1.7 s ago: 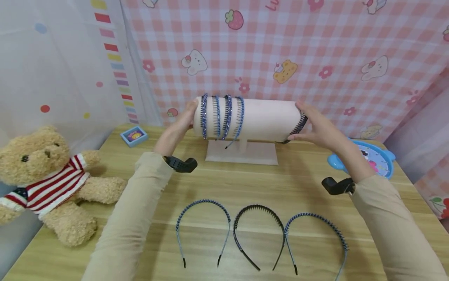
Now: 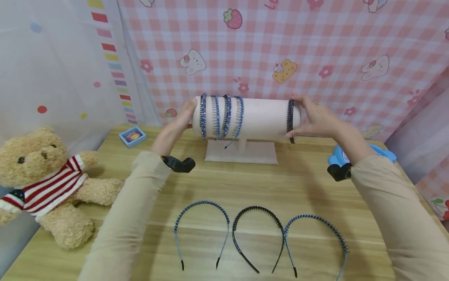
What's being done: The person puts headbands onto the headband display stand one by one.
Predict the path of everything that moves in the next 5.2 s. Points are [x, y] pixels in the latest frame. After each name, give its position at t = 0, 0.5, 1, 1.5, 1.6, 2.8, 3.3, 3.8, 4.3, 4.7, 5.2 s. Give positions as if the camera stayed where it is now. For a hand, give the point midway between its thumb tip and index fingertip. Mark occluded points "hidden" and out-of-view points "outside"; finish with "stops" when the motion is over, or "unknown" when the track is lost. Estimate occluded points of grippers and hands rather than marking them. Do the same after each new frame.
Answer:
black toothed headband: [290, 118] [295, 117] [270, 116] [255, 116] [253, 116] stops
blue beaded headband: [319, 219] [319, 219] [319, 219] [319, 219] [319, 219] [319, 219] [318, 214] [322, 175] [329, 142] [325, 124] [301, 115]
right hand: [285, 117] [288, 118] [266, 117] [251, 115] [248, 114] [296, 171] [308, 208] [316, 176] [320, 143] [316, 122] [298, 107]

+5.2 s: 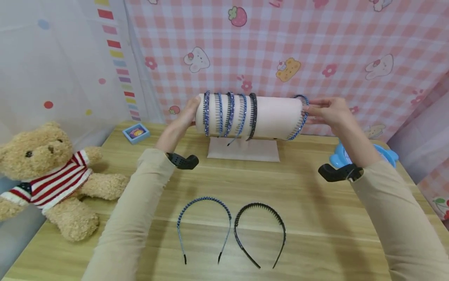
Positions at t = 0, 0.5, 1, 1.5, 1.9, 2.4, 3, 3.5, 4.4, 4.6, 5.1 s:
blue beaded headband: [304, 113] [299, 116] [300, 117] [280, 115] [271, 116] stops
black headband with blue rhinestones: [260, 206] [260, 206] [260, 206] [260, 206] [260, 206] [260, 206] [260, 206] [260, 206] [314, 163] [318, 147] [309, 122]
right hand: [301, 106] [293, 102] [290, 116] [272, 115] [263, 113] [261, 112] [288, 141] [264, 197] [305, 158] [312, 142] [306, 111]

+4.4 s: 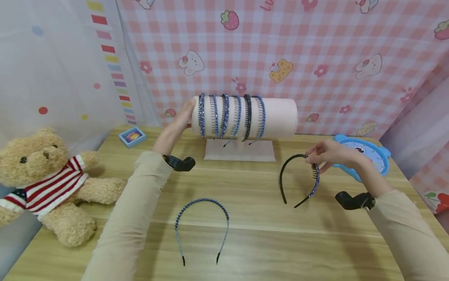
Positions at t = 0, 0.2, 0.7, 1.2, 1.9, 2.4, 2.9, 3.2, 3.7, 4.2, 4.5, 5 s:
black headband with blue rhinestones: [309, 162] [312, 146] [302, 121] [291, 117] [289, 117] [276, 116] stops
blue beaded headband: [202, 201] [202, 201] [202, 201] [202, 201] [202, 201] [202, 201] [202, 201] [202, 201] [202, 201] [201, 201] [208, 198] [261, 168]
right hand: [299, 157] [306, 141] [299, 111] [287, 103] [285, 115] [273, 115] [270, 114] [278, 118] [260, 164] [210, 198] [218, 196] [266, 172]

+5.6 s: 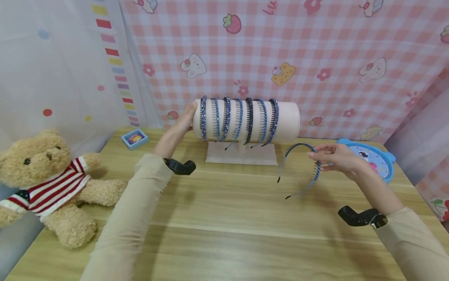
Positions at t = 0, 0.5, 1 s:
blue beaded headband: [311, 151] [309, 124] hidden
right hand: [305, 151] [301, 125] unknown

